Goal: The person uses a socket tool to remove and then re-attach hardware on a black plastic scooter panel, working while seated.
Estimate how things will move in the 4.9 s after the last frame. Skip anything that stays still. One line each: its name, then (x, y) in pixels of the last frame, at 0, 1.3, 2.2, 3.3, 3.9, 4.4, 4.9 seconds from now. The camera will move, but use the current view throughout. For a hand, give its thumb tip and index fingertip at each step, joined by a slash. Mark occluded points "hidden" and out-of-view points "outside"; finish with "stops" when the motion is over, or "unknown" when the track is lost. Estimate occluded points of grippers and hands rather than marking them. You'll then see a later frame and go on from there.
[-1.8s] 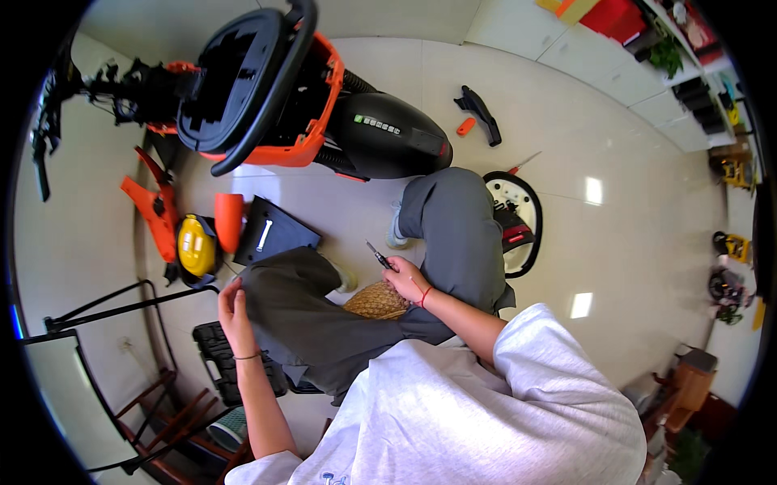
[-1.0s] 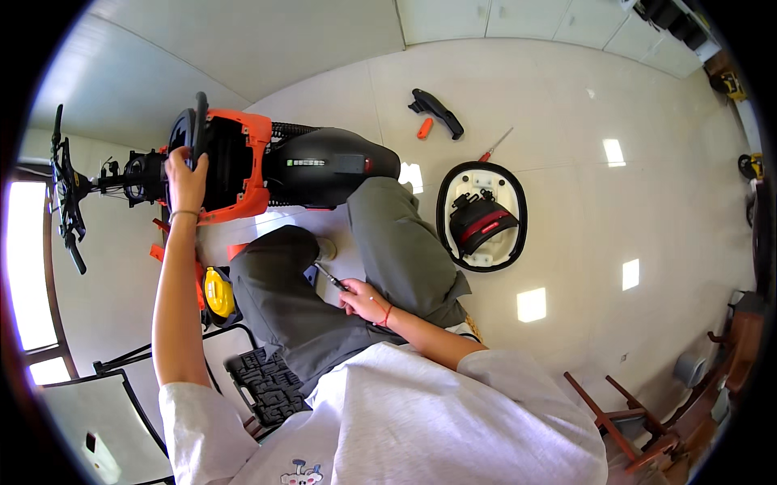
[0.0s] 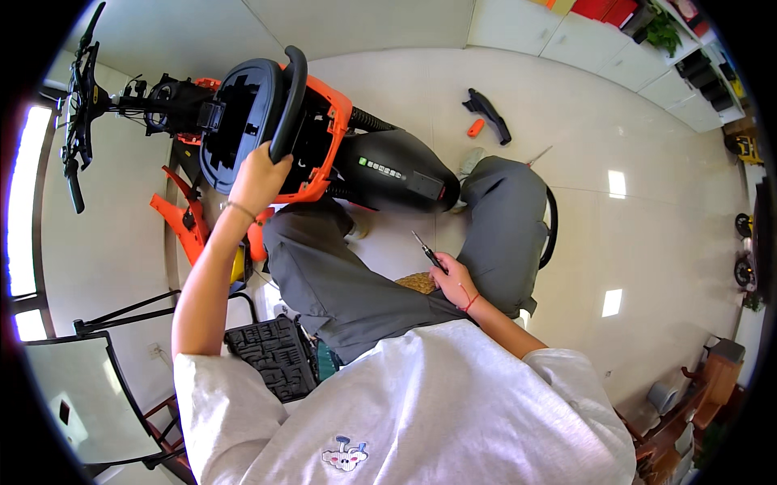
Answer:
black L-shaped socket screwdriver: (432, 256) (510, 135) (499, 123) (475, 117) (449, 158) (442, 242) (442, 264)
long black plastic scooter panel: (489, 114) (490, 104) (455, 75) (410, 98) (404, 137) (364, 214) (353, 230)
small orange oval cover: (476, 127) (476, 127) (476, 127) (461, 114) (435, 160) (414, 250) (416, 265)
left hand: (289, 157)/(279, 160) (229, 186)/(215, 207) (479, 117)/(464, 109) (398, 114)/(420, 126) (388, 168)/(426, 172) (375, 243)/(409, 231) (411, 277)/(408, 248)
right hand: (431, 271)/(430, 261) (499, 141)/(511, 145) (476, 135)/(498, 126) (463, 122)/(470, 123) (452, 171)/(437, 156) (431, 272)/(432, 230) (422, 301)/(434, 249)

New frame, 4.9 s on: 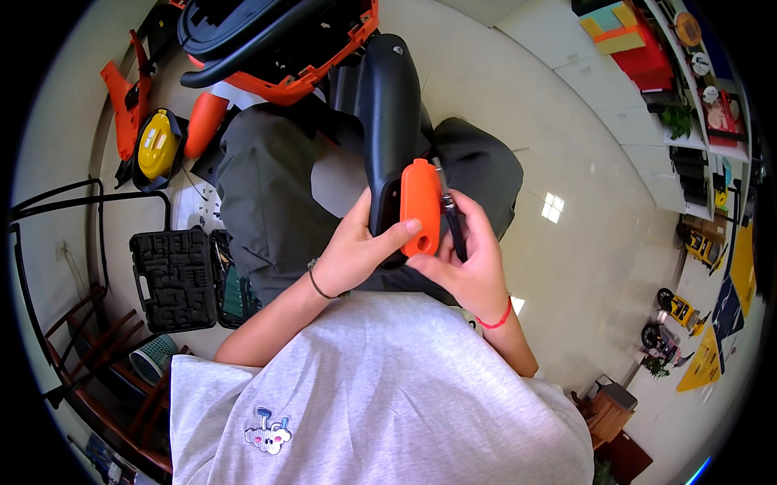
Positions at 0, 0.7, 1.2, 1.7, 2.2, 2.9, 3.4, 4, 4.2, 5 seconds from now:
black L-shaped socket screwdriver: (452, 218) (425, 260) (459, 235) (460, 235) (453, 234) (459, 262) (459, 267) (439, 267) (443, 263) (452, 246)
long black plastic scooter panel: (391, 133) (428, 195) (418, 171) (421, 161) (410, 163) (391, 198) (389, 200) (379, 196) (379, 195) (397, 212)
small orange oval cover: (420, 209) (408, 278) (423, 255) (430, 244) (422, 243) (387, 255) (385, 258) (385, 257) (385, 255) (390, 270)
left hand: (415, 221)/(410, 185) (402, 229)/(423, 237) (423, 281)/(423, 222) (427, 275)/(422, 210) (426, 272)/(422, 215) (395, 267)/(392, 232) (391, 268)/(390, 232) (390, 278)/(385, 241) (389, 276)/(384, 240) (398, 285)/(395, 248)
right hand: (417, 254)/(443, 197) (442, 261)/(421, 246) (433, 256)/(449, 221) (430, 255)/(450, 223) (424, 250)/(445, 218) (466, 279)/(461, 252) (474, 277)/(471, 263) (458, 278)/(453, 268) (465, 275)/(454, 255) (468, 282)/(483, 215)

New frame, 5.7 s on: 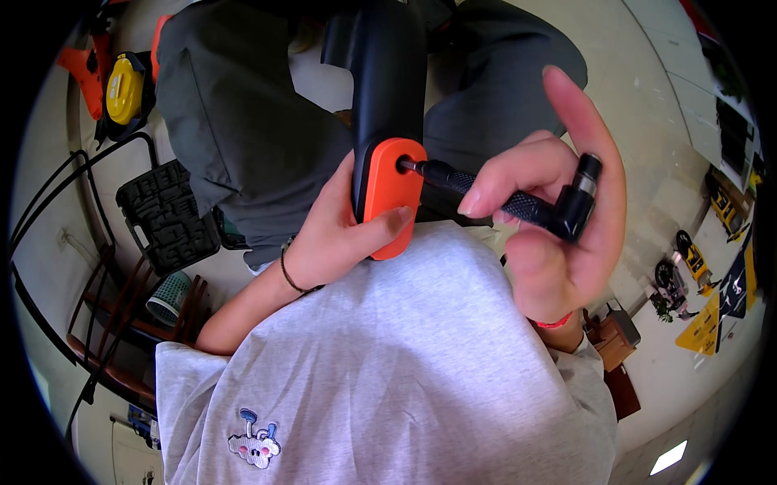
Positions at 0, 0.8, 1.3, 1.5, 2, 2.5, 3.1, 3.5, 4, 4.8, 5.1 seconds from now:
black L-shaped socket screwdriver: (510, 202) (509, 194) (526, 170) (524, 170) (501, 158) (506, 150) (510, 168) (506, 165) (510, 177) (509, 153) (511, 147)
long black plastic scooter panel: (390, 103) (403, 112) (401, 110) (397, 108) (377, 96) stops
small orange oval cover: (393, 198) (401, 208) (401, 207) (398, 204) (386, 190) (383, 189) (387, 187) (386, 183) (384, 186) stops
left hand: (407, 214)/(397, 154) (411, 228)/(402, 158) (414, 222)/(400, 156) (413, 220)/(398, 154) (402, 203)/(384, 144) (399, 204)/(383, 143) (403, 201)/(381, 146) (404, 197)/(382, 143) (401, 199)/(378, 144) stops
right hand: (524, 271)/(557, 68) (474, 218)/(550, 137) (469, 185)/(525, 106) (485, 191)/(520, 119) (469, 171)/(494, 128) (470, 156)/(486, 131) (455, 172)/(476, 124) (466, 168)/(491, 105) (458, 175)/(488, 125) (476, 161)/(508, 108) (468, 157)/(499, 107)

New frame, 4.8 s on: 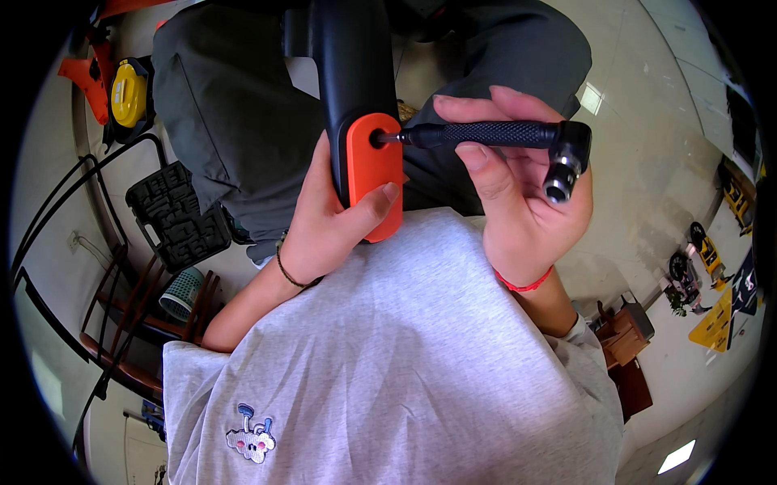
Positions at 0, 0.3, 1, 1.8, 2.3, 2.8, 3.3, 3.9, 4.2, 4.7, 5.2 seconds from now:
black L-shaped socket screwdriver: (498, 133) (501, 128) (492, 127) (492, 117) (492, 117) (496, 123) (491, 114) (478, 116) (482, 123) (477, 114) (441, 129)
long black plastic scooter panel: (357, 80) (361, 83) (360, 83) (353, 82) (353, 81) (351, 81) (350, 81) (341, 79) (343, 80) (338, 79) (356, 77)
small orange oval cover: (375, 176) (378, 180) (379, 176) (374, 174) (374, 174) (373, 174) (373, 173) (365, 167) (368, 168) (362, 165) (384, 154)
left hand: (393, 190)/(370, 131) (393, 192)/(371, 132) (393, 187)/(373, 134) (390, 185)/(370, 135) (389, 185)/(370, 136) (392, 183)/(371, 133) (391, 181)/(373, 134) (384, 175)/(364, 126) (385, 178)/(367, 131) (382, 174)/(367, 128) (402, 181)/(378, 132)
right hand: (462, 144)/(494, 85) (456, 141)/(485, 85) (443, 136)/(463, 72) (443, 134)/(465, 73) (448, 129)/(462, 83) (445, 130)/(470, 68) (451, 128)/(470, 73) (431, 144)/(448, 80) (439, 135)/(463, 61) (462, 127)/(470, 63) (387, 154)/(428, 125)

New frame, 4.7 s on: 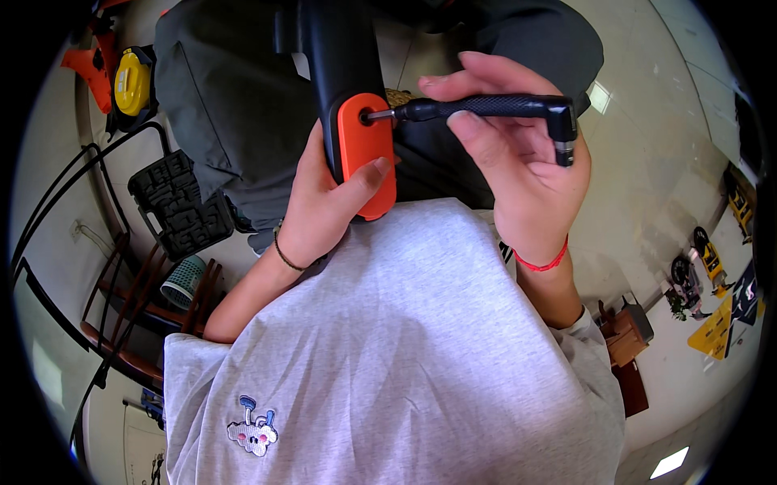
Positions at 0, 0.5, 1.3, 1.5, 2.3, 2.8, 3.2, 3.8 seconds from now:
black L-shaped socket screwdriver: (488, 105) (449, 120) (475, 102) (473, 104) (432, 121) (443, 120) (451, 112) (476, 118)
long black plastic scooter panel: (344, 67) (363, 65) (366, 71) (368, 74) (361, 72) (363, 74) (376, 81) (404, 86)
small orange oval cover: (367, 155) (390, 144) (418, 128) (414, 130) (388, 153) (374, 163) (381, 173) (395, 186)
left hand: (387, 164)/(373, 118) (408, 172)/(384, 121) (417, 182)/(388, 109) (339, 117)/(387, 96) (328, 115)/(384, 96) (390, 158)/(379, 107) (390, 169)/(385, 119) (404, 197)/(403, 145)
right hand: (472, 118)/(481, 52) (393, 144)/(436, 116) (419, 111)/(447, 92) (412, 110)/(452, 92) (373, 153)/(420, 111) (396, 135)/(414, 85) (405, 117)/(430, 103) (426, 142)/(448, 109)

